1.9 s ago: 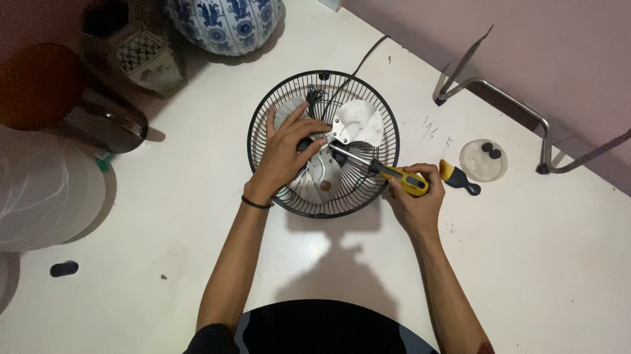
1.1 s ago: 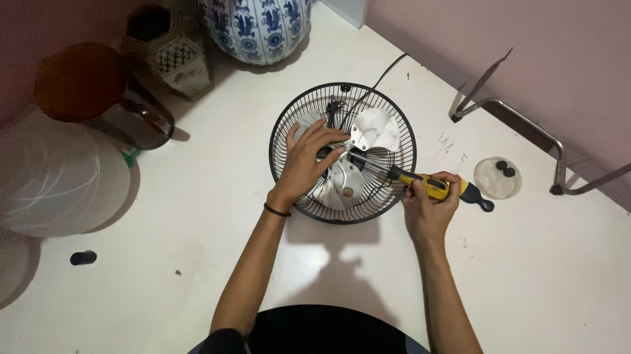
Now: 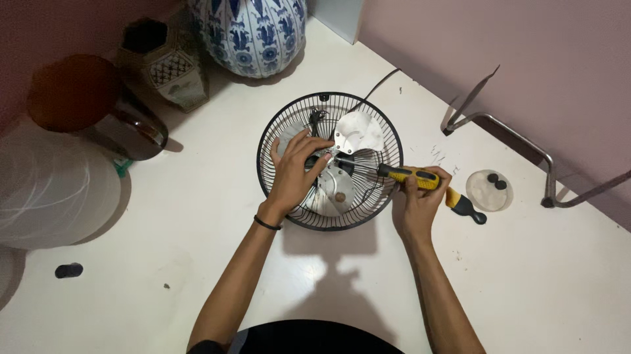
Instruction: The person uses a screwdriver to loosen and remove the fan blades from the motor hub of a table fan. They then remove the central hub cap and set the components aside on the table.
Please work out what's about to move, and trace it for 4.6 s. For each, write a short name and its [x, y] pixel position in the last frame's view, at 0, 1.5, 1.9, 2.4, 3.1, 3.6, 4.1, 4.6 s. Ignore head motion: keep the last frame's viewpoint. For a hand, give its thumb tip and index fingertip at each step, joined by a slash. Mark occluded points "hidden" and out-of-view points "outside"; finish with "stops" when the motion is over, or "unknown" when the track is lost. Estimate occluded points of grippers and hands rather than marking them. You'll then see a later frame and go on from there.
right hand: [411, 175]/[426, 170] [408, 180]/[421, 175] [408, 180]/[422, 177] [405, 184]/[420, 180] [404, 181]/[418, 178] [403, 181]/[419, 177] [415, 181]/[417, 177] [424, 180]/[418, 173]

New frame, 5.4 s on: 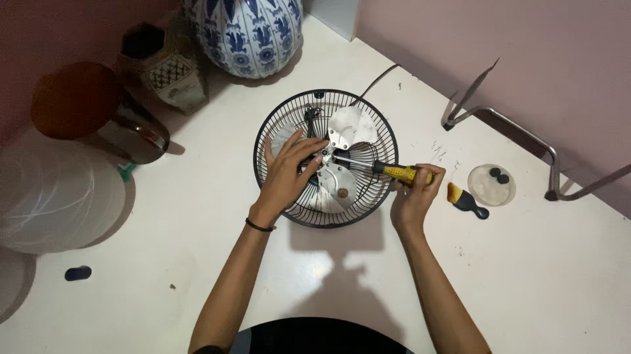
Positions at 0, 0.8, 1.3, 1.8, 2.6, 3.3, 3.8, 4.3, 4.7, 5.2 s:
right hand: [427, 170]/[420, 168] [423, 171]/[419, 169] [425, 175]/[421, 172] [429, 175]/[421, 171] [427, 176]/[420, 172] [421, 172]/[417, 171] [421, 173]/[418, 169] [414, 175]/[421, 165] [431, 167]/[416, 164] [418, 166]/[409, 162]

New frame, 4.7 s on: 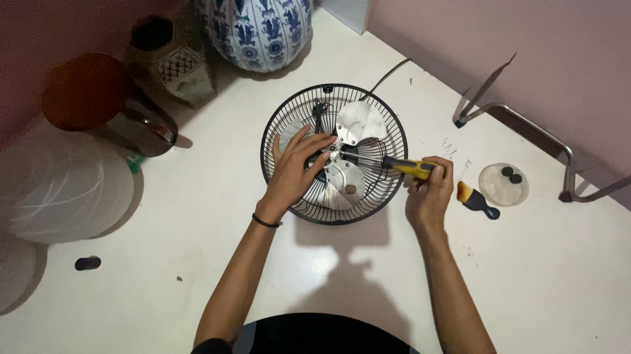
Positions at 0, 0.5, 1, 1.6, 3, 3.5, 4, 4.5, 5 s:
right hand: [443, 164]/[427, 161] [429, 164]/[420, 159] [426, 153]/[414, 156] [419, 163]/[413, 158] [413, 170]/[416, 162] [412, 166]/[413, 162] [412, 174]/[415, 162] [408, 178]/[413, 155] [414, 166]/[414, 159]

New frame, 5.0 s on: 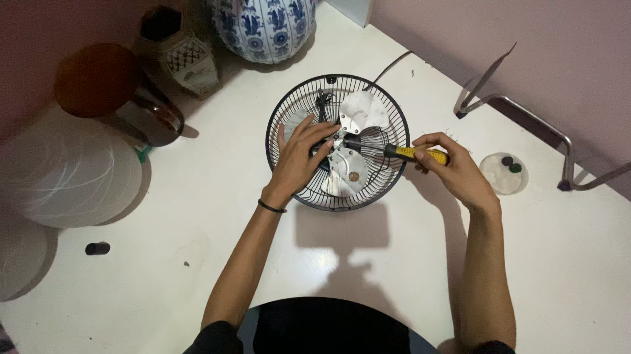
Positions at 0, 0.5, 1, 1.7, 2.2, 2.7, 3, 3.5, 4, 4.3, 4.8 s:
right hand: [416, 155]/[416, 148] [415, 160]/[417, 145] [411, 164]/[417, 145] [414, 163]/[423, 144] [424, 146]/[419, 146] [408, 162]/[416, 151] [408, 166]/[414, 155] [407, 171]/[417, 155] [406, 164]/[414, 157] [408, 166]/[412, 153] [408, 176]/[416, 158]

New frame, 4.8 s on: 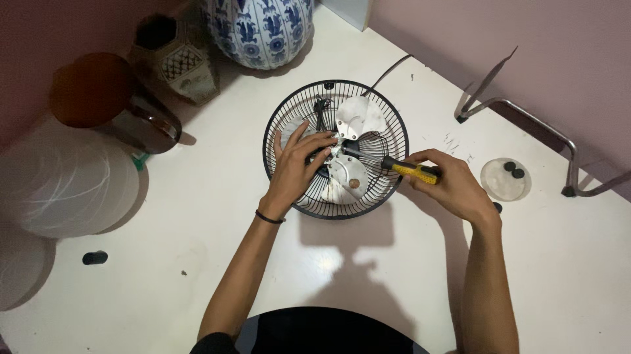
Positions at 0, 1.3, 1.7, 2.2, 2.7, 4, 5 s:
right hand: [406, 184]/[414, 165] [404, 180]/[415, 165] [403, 178]/[409, 164] [414, 185]/[415, 161] [413, 167]/[411, 158] [428, 151]/[416, 156] [418, 178]/[424, 157]

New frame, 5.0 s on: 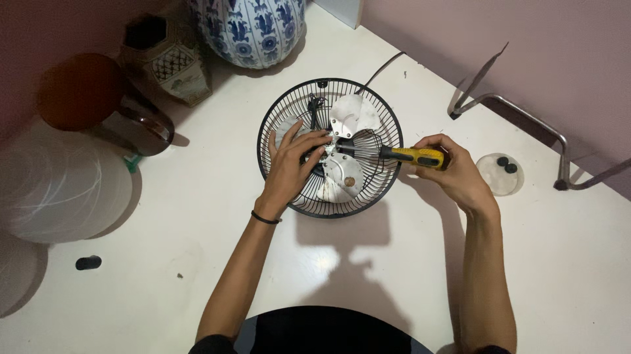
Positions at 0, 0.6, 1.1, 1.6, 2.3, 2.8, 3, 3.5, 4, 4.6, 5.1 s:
right hand: [412, 173]/[417, 152] [414, 154]/[416, 146] [412, 161]/[417, 146] [420, 148]/[412, 145] [415, 153]/[418, 142] [416, 150]/[416, 143] [414, 155]/[417, 143] [418, 148]/[418, 141] [424, 143]/[415, 143] [412, 158]/[419, 144] [417, 147]/[413, 145]

